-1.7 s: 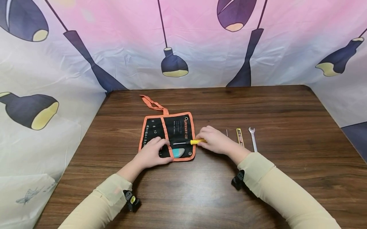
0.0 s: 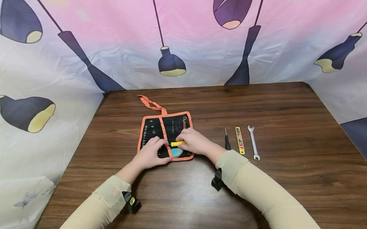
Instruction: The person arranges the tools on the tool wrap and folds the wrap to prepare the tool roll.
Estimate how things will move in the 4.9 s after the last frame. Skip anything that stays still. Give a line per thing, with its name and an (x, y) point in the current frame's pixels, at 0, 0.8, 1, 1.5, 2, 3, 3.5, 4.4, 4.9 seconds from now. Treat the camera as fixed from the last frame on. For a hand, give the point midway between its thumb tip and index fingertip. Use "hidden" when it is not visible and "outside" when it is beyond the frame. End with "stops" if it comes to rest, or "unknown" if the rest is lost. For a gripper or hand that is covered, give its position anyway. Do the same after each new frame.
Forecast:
left hand: (165, 153) (165, 153) (165, 153) (166, 153) (166, 153) (166, 152) (166, 152) (164, 147) (165, 144)
right hand: (173, 145) (183, 143) (182, 142) (178, 145) (174, 144) (171, 145) (169, 145) (176, 140) (193, 131)

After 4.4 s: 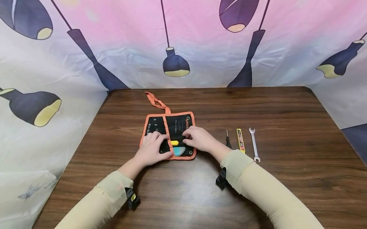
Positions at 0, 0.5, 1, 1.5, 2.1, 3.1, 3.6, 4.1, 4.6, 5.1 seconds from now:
silver wrench: (255, 144) (255, 144) (255, 144) (255, 144) (254, 145) (258, 142) (259, 138) stops
right hand: (178, 139) (195, 131) (213, 128) (232, 130) (245, 135) (251, 148) (258, 149) (261, 149) stops

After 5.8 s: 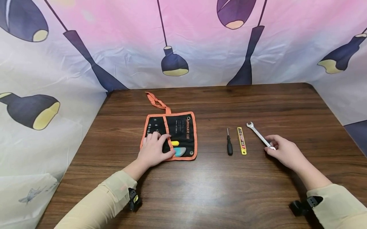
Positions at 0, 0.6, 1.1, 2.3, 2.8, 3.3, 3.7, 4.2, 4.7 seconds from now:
silver wrench: (260, 136) (258, 133) (255, 127) (241, 122) (228, 122) (212, 124) (201, 127) (190, 132) (185, 134)
right hand: (262, 143) (259, 138) (256, 131) (240, 124) (228, 124) (211, 126) (201, 128) (189, 133) (183, 133)

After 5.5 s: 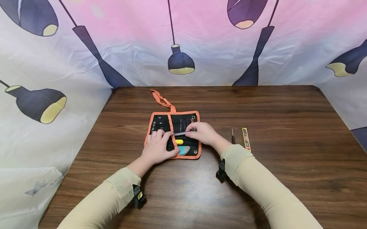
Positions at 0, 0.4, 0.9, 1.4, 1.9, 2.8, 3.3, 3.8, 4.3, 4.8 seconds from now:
right hand: (181, 133) (181, 135) (195, 135) (193, 136) (185, 136) (177, 135) (177, 135) (184, 130) (202, 124) (226, 124)

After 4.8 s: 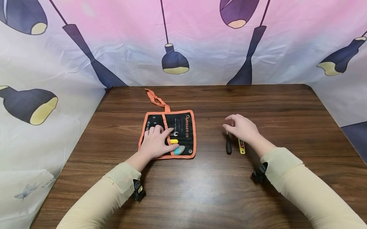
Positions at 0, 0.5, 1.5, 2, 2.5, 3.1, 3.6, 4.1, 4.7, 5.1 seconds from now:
flat yellow blade case: (241, 146) (241, 146) (240, 140) (241, 140) (241, 139) (241, 135) (241, 132) (225, 124) (205, 121) (194, 124)
right hand: (220, 123) (232, 126) (239, 137) (239, 139) (239, 140) (241, 139) (244, 136) (229, 129) (210, 125) (199, 127)

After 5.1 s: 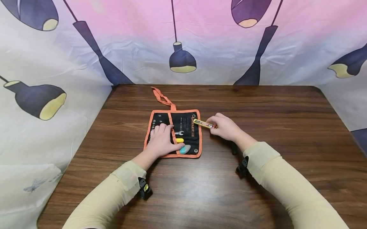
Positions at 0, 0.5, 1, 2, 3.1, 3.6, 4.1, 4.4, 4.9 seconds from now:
flat yellow blade case: (205, 124) (194, 128) (186, 127) (184, 127) (186, 126) (184, 125) (179, 127) stops
right hand: (205, 127) (193, 129) (185, 129) (182, 127) (188, 126) (186, 125) (177, 128) (173, 127) (182, 128)

